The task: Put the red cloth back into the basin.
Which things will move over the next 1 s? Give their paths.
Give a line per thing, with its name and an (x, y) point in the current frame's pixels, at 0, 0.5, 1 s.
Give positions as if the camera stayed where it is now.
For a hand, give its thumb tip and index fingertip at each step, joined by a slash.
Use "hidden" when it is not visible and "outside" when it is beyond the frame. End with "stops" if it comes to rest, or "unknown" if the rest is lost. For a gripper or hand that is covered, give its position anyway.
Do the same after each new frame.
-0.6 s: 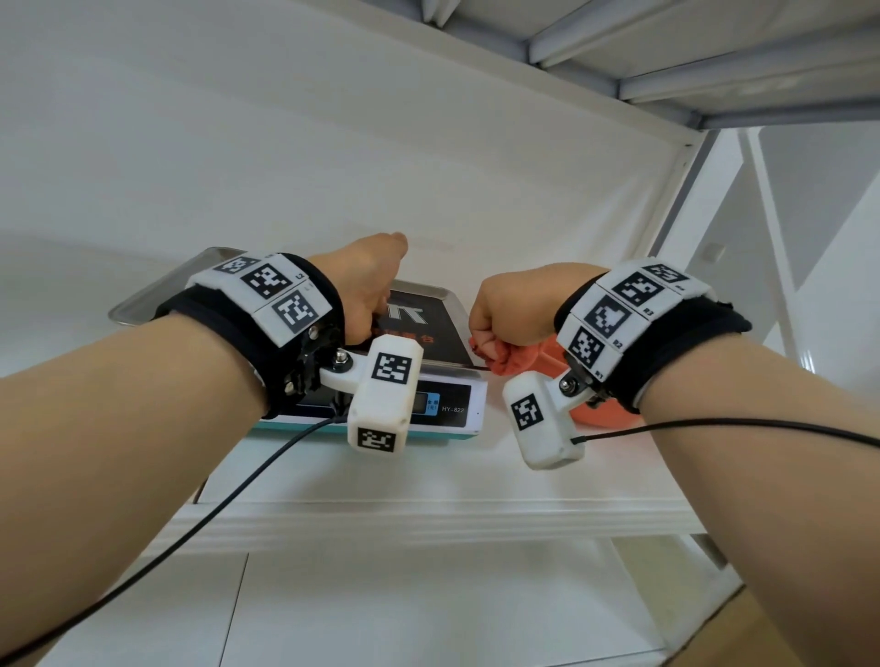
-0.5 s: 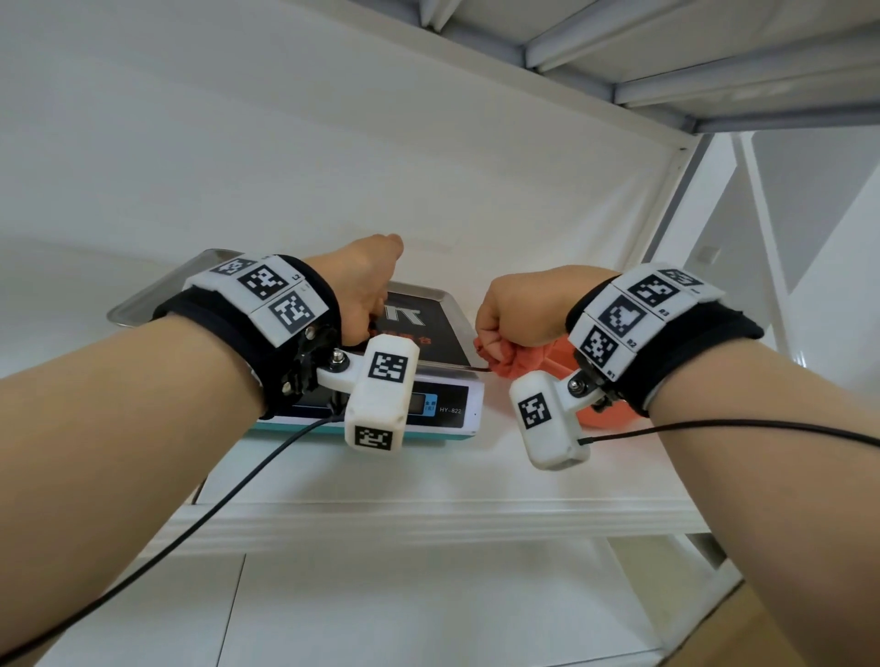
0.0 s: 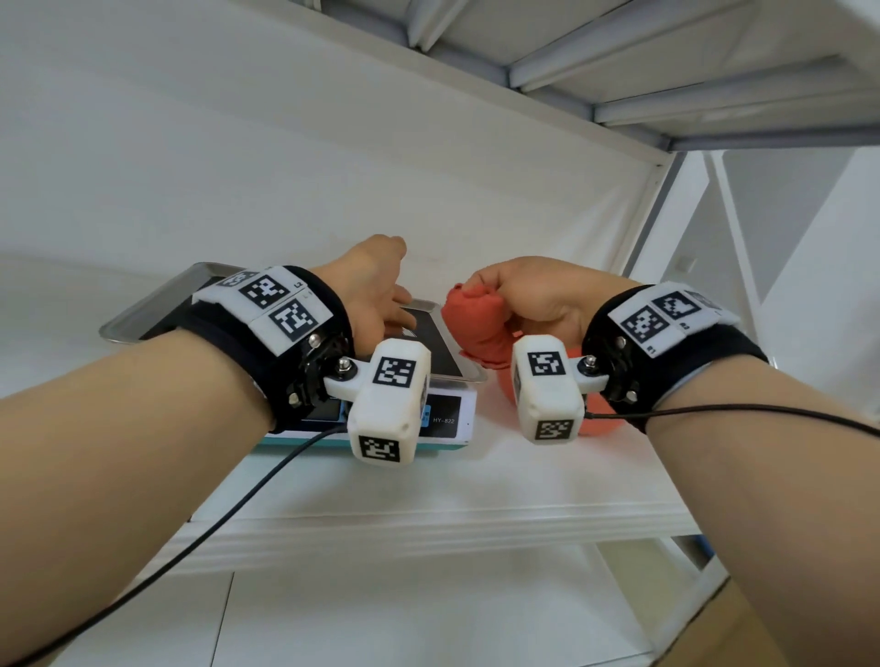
red cloth: (477, 320) (524, 304) (590, 337)
left hand: (406, 245)/(409, 306) (454, 251)/(458, 303) (519, 256)/(512, 296)
right hand: (481, 316)/(457, 308) (554, 321)/(508, 284) (604, 334)/(587, 325)

